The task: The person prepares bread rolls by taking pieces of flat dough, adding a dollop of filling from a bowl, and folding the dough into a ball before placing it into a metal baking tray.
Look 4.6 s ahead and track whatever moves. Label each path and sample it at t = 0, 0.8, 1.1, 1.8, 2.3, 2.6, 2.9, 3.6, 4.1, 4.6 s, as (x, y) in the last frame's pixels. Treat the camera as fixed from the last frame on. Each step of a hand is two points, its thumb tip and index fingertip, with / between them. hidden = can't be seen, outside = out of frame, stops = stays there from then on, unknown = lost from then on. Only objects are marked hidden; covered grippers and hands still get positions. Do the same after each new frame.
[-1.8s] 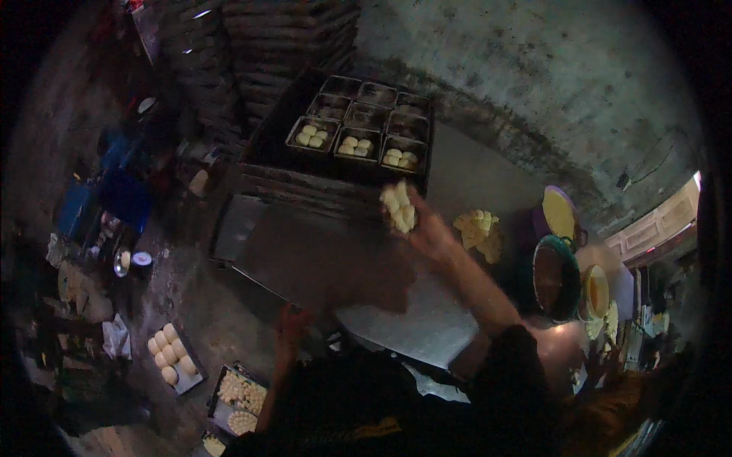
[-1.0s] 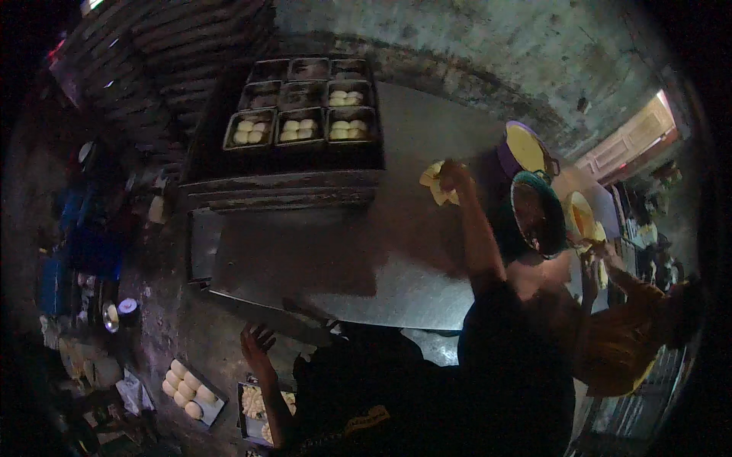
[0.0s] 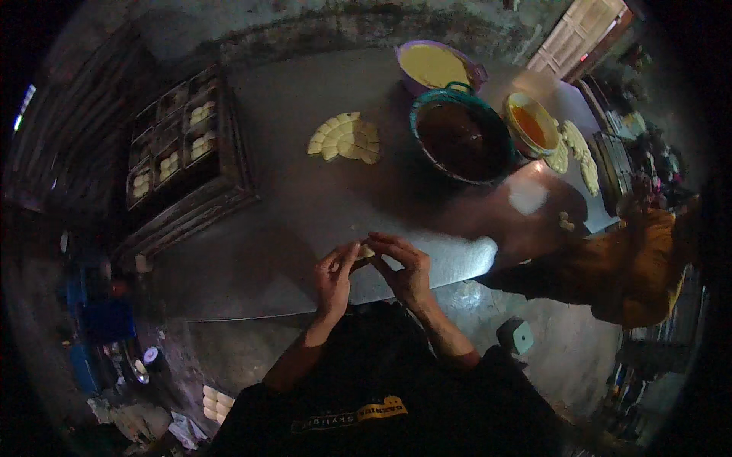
small dough piece: (365, 251) (436, 159) (433, 157) (412, 163) (307, 251) (312, 272) (338, 272) (371, 263) (342, 277) (324, 261)
left hand: (359, 254)/(356, 237) (412, 257)/(362, 203) (348, 265)/(319, 234) (335, 261)/(342, 243) (310, 271)/(306, 254) (313, 265)/(312, 252) (341, 275)/(340, 264) (370, 260)/(370, 249) (339, 260)/(343, 254) (242, 271)/(246, 253)
right hand: (373, 255)/(373, 243) (437, 166)/(437, 164) (437, 161)/(436, 155) (409, 165)/(416, 168) (320, 259)/(310, 240) (334, 277)/(315, 266) (354, 274)/(351, 267) (380, 265)/(370, 253) (363, 288)/(347, 277) (338, 260)/(329, 250)

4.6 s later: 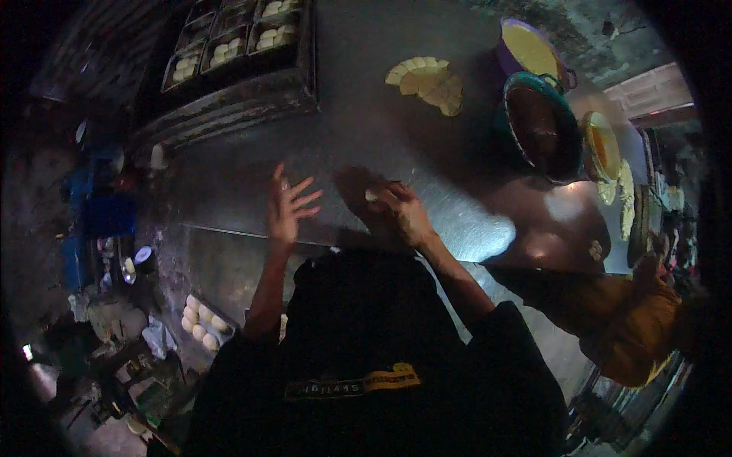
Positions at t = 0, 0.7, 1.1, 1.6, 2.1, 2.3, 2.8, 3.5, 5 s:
small dough piece: hidden (423, 143) (431, 186) (484, 238) (498, 47) (513, 46) (518, 39) (378, 179) (417, 221)
left hand: (281, 182)/(287, 164) (315, 200)/(324, 185) (418, 201)/(421, 183) (487, 273)/(497, 233) (454, 199)/(367, 141) (392, 223)/(322, 189) (381, 211)/(353, 179) (378, 192)/(380, 181) (417, 235)/(411, 214)
right hand: (385, 200)/(380, 186) (436, 145)/(435, 140) (426, 203)/(432, 189) (471, 241)/(464, 233) (494, 51)/(489, 47) (505, 44)/(503, 40) (504, 40)/(505, 41) (395, 193)/(385, 168) (424, 230)/(419, 217)

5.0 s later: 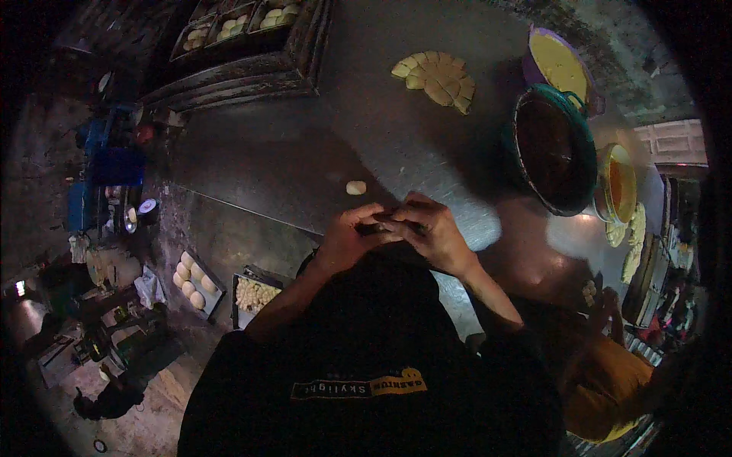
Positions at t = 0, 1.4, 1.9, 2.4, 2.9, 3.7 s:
small dough piece: (383, 223) (341, 179) stops
small dough piece: hidden hidden (460, 98) (420, 202) (436, 270) (527, 141)
left hand: (389, 236)/(388, 214) (253, 189)/(266, 174) (265, 178)/(279, 160) (403, 217)/(406, 191) (472, 291)/(489, 241) (375, 211)/(363, 164)
right hand: (394, 233)/(391, 219) (360, 176)/(356, 159) (458, 103)/(461, 91) (420, 214)/(425, 198) (453, 266)/(440, 260) (528, 147)/(530, 133)

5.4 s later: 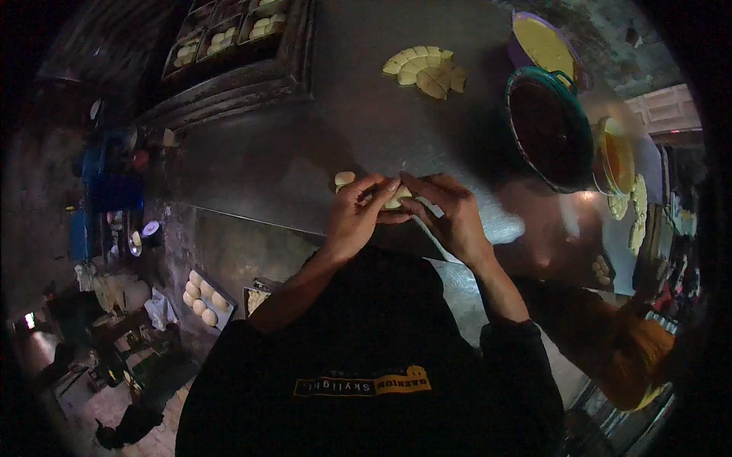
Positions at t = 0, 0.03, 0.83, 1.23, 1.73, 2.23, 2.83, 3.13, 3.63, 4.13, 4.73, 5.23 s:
small dough piece: (397, 195) (398, 195) (358, 220) (374, 182) (364, 184) stops
small dough piece: hidden hidden hidden hidden hidden (400, 106) (459, 214) (456, 282) (613, 143) (604, 147) (542, 127) (360, 165)
left hand: (394, 186)/(400, 185) (395, 185)/(402, 185) (354, 205)/(365, 198) (309, 170)/(309, 153) (259, 205)/(265, 191) (291, 195)/(301, 183) (473, 252)/(489, 219) (477, 320)/(506, 272) (460, 225)/(407, 138) (378, 206)/(341, 160) (417, 188)/(429, 182) (350, 183)/(355, 171)
right hand: (413, 205)/(408, 179) (414, 206)/(408, 180) (377, 246)/(359, 226) (376, 189)/(369, 175) (410, 104)/(414, 97) (406, 105)/(404, 96) (458, 228)/(465, 216) (459, 279)/(457, 271) (611, 137)/(613, 135) (608, 146)/(605, 145) (557, 129)/(545, 118) (373, 179)/(366, 154)

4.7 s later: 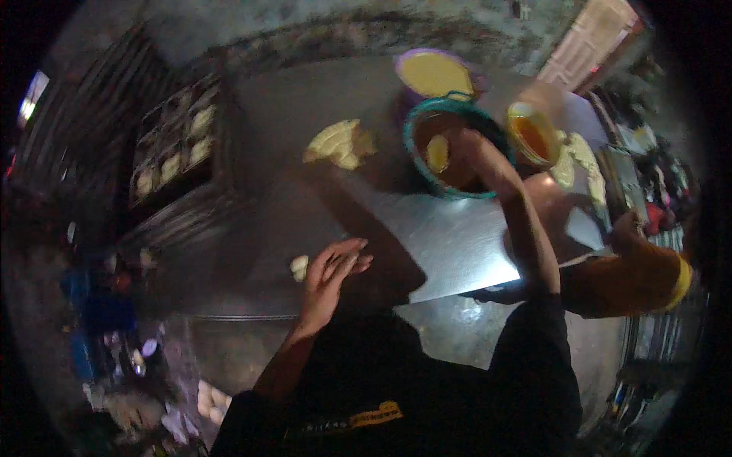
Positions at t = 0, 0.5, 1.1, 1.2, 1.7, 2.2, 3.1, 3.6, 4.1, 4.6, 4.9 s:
small dough piece: (438, 152) (300, 249) (319, 287) (325, 285) (342, 272) (325, 296) hidden hidden hidden hidden hidden
cluster of four dough rolls: hidden hidden hidden hidden hidden hidden (312, 256) (168, 197) (171, 135) stops
left hand: (345, 252)/(358, 243) (297, 267)/(299, 255) (322, 291)/(324, 276) (329, 290)/(329, 275) (334, 262)/(347, 256) (336, 292)/(333, 280) (247, 298)/(255, 282) (224, 317)/(227, 300) (199, 332)/(205, 316) (207, 302)/(218, 291) (230, 265)/(246, 251)
right hand: (451, 147)/(439, 143) (313, 257)/(301, 239) (335, 291)/(334, 279) (342, 285)/(338, 273) (357, 278)/(348, 266) (343, 305)/(328, 294) (317, 270)/(300, 258) (160, 182)/(162, 180) (174, 106)/(170, 87) (368, 162)/(371, 149) (347, 153)/(350, 142)

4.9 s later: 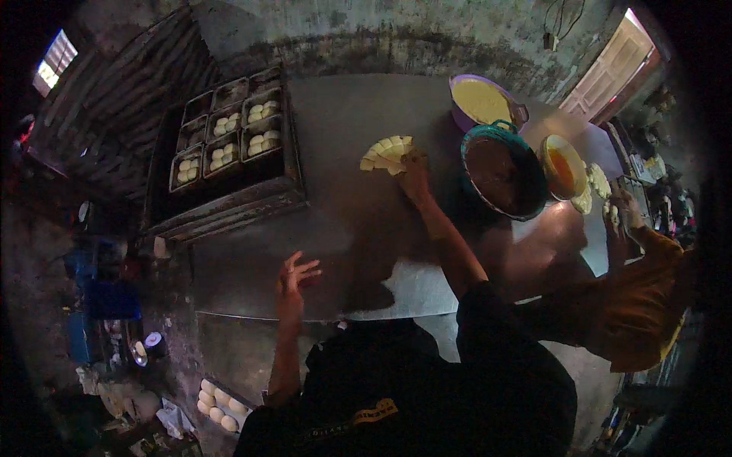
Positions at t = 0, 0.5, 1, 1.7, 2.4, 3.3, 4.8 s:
small dough piece: (406, 163) (396, 272) (475, 265) (490, 182) (477, 180) (384, 276) (385, 289)
left hand: (286, 265)/(300, 253) (392, 284)/(390, 271) (492, 282)/(491, 264) (461, 258)/(425, 219) (414, 273)/(411, 252) (374, 267)/(379, 260) (377, 272)/(385, 265)
right hand: (398, 168)/(402, 157) (406, 281)/(401, 264) (473, 276)/(475, 257) (490, 172)/(488, 176) (476, 188)/(475, 179) (400, 301)/(388, 280) (407, 306)/(394, 294)

